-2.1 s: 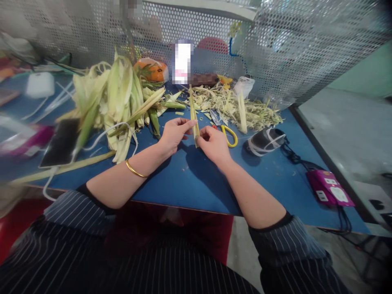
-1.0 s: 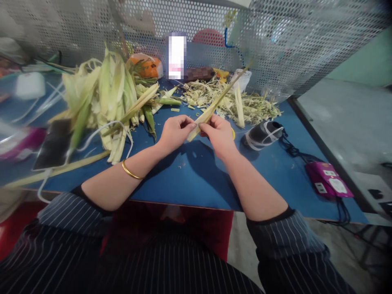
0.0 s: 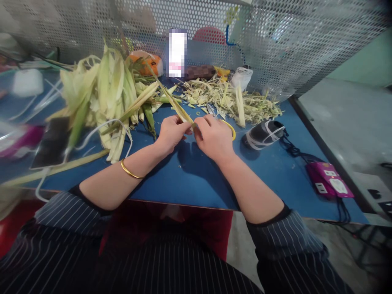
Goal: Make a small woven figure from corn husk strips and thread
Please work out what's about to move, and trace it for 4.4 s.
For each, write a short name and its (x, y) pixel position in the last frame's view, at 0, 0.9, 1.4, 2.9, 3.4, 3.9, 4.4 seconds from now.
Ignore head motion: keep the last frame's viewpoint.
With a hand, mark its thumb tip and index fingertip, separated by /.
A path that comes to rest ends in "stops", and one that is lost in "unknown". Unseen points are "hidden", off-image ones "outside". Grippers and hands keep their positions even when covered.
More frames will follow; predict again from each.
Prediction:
long pale corn husk: (178, 109) (191, 109) (193, 108) (196, 107) (198, 108) (196, 106) (190, 106)
left hand: (191, 126)/(191, 125) (195, 123)/(190, 127) (197, 122)/(194, 125) (198, 127)/(195, 126) stops
right hand: (198, 128)/(194, 128) (188, 131)/(197, 131) (193, 126)/(198, 130) (196, 125)/(200, 130) (194, 125)/(200, 132) stops

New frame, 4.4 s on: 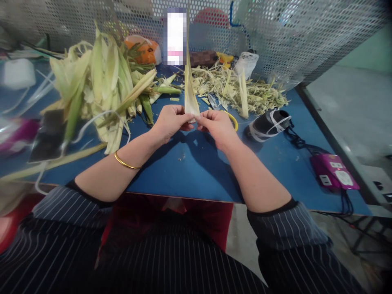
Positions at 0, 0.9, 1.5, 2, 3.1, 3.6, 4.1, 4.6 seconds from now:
long pale corn husk: (190, 95) (195, 97) (192, 96) (197, 99) (205, 100) (206, 102) (201, 103) (197, 103)
left hand: (198, 116)/(195, 117) (205, 123)/(196, 126) (199, 123)/(196, 125) (196, 119)/(196, 124) (196, 118)/(192, 127) (197, 119)/(194, 127) (196, 115)/(195, 120) (191, 111)/(188, 119)
right hand: (191, 115)/(199, 121) (194, 121)/(199, 125) (195, 116)/(200, 123) (195, 117)/(203, 123) (200, 109)/(206, 118) (199, 116)/(203, 118) (195, 117)/(203, 124) (185, 119)/(196, 128)

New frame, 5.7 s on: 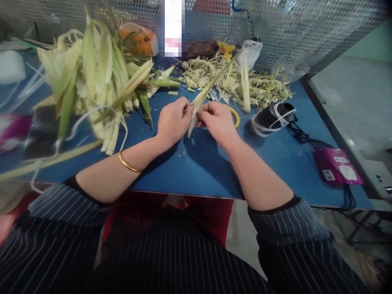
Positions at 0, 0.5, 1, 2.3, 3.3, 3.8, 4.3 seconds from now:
long pale corn husk: (200, 98) (198, 99) (196, 99) (197, 104) (189, 122) (183, 130) (174, 136)
thin corn husk strip: hidden hidden hidden (197, 131) (191, 139) (198, 141) (206, 146)
left hand: (190, 108)/(186, 117) (191, 108)/(187, 115) (193, 102)/(186, 112) (188, 107)/(187, 115) (195, 110)/(192, 116) (192, 108)/(194, 110) (184, 105)/(187, 109)
right hand: (195, 112)/(201, 117) (190, 116)/(195, 122) (187, 115)/(193, 121) (193, 106)/(204, 117) (192, 101)/(203, 116) (191, 105)/(202, 118) (188, 111)/(201, 121)

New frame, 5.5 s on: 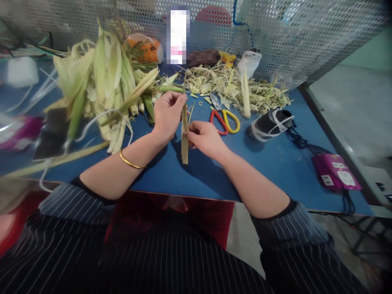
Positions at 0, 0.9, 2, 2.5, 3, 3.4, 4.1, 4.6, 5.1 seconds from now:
long pale corn husk: (185, 127) (207, 98) (203, 100) (204, 101) (206, 99) (206, 99) (201, 95) (200, 96) (201, 103)
left hand: (187, 92)/(186, 101) (198, 114)/(198, 115) (200, 114)/(198, 117) (196, 119)/(195, 122) (196, 119)/(197, 122) (197, 118)/(198, 122) (199, 110)/(195, 114) (200, 114)/(197, 118) (207, 111)/(199, 115)
right hand: (183, 135)/(189, 137) (193, 112)/(204, 117) (199, 112)/(205, 117) (202, 120)/(206, 122) (204, 120)/(206, 120) (205, 120)/(207, 120) (202, 115)/(204, 119) (204, 118)/(204, 123) (206, 114)/(207, 119)

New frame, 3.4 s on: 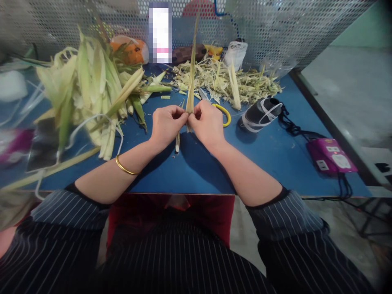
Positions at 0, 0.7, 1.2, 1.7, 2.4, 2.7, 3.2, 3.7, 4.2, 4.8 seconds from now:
long pale corn husk: (190, 95) (185, 92) (185, 92) (187, 100) (184, 100) (184, 100) (189, 101) (191, 104) (186, 107) (187, 105)
left hand: (185, 115)/(186, 119) (185, 107)/(182, 111) (188, 111)/(184, 115) (193, 107)/(186, 112) (185, 104)/(180, 111) (182, 106)/(180, 113) (183, 106)/(181, 114) (189, 108)/(183, 114) (186, 110)/(184, 114) (184, 108)/(181, 113)
right hand: (194, 116)/(194, 116) (189, 112)/(192, 115) (192, 115)/(192, 119) (193, 110)/(195, 115) (188, 119)/(191, 122) (183, 123)/(188, 126) (183, 102)/(190, 112) (189, 113)/(194, 118) (188, 117)/(193, 120) (184, 115)/(188, 120)

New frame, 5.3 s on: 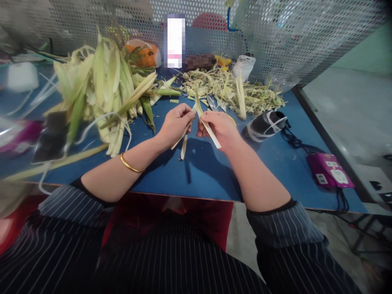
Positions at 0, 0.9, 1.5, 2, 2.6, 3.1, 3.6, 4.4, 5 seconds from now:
long pale corn husk: (198, 110) (195, 120) (193, 125) (196, 121) (193, 130) (191, 131) (182, 139) (186, 134) (186, 136)
left hand: (195, 113)/(191, 118) (200, 106)/(192, 121) (200, 107)/(190, 119) (201, 107)/(194, 121) (202, 106)/(192, 121) (198, 103)/(194, 120) (195, 105)/(190, 116) (194, 110)/(196, 112) (193, 101)/(192, 107)
right hand: (198, 118)/(202, 123) (195, 119)/(199, 126) (191, 119)/(199, 128) (198, 119)/(203, 125) (190, 118)/(201, 127) (196, 120)/(203, 127) (210, 109)/(215, 118) (187, 119)/(196, 127) (182, 120)/(186, 123)

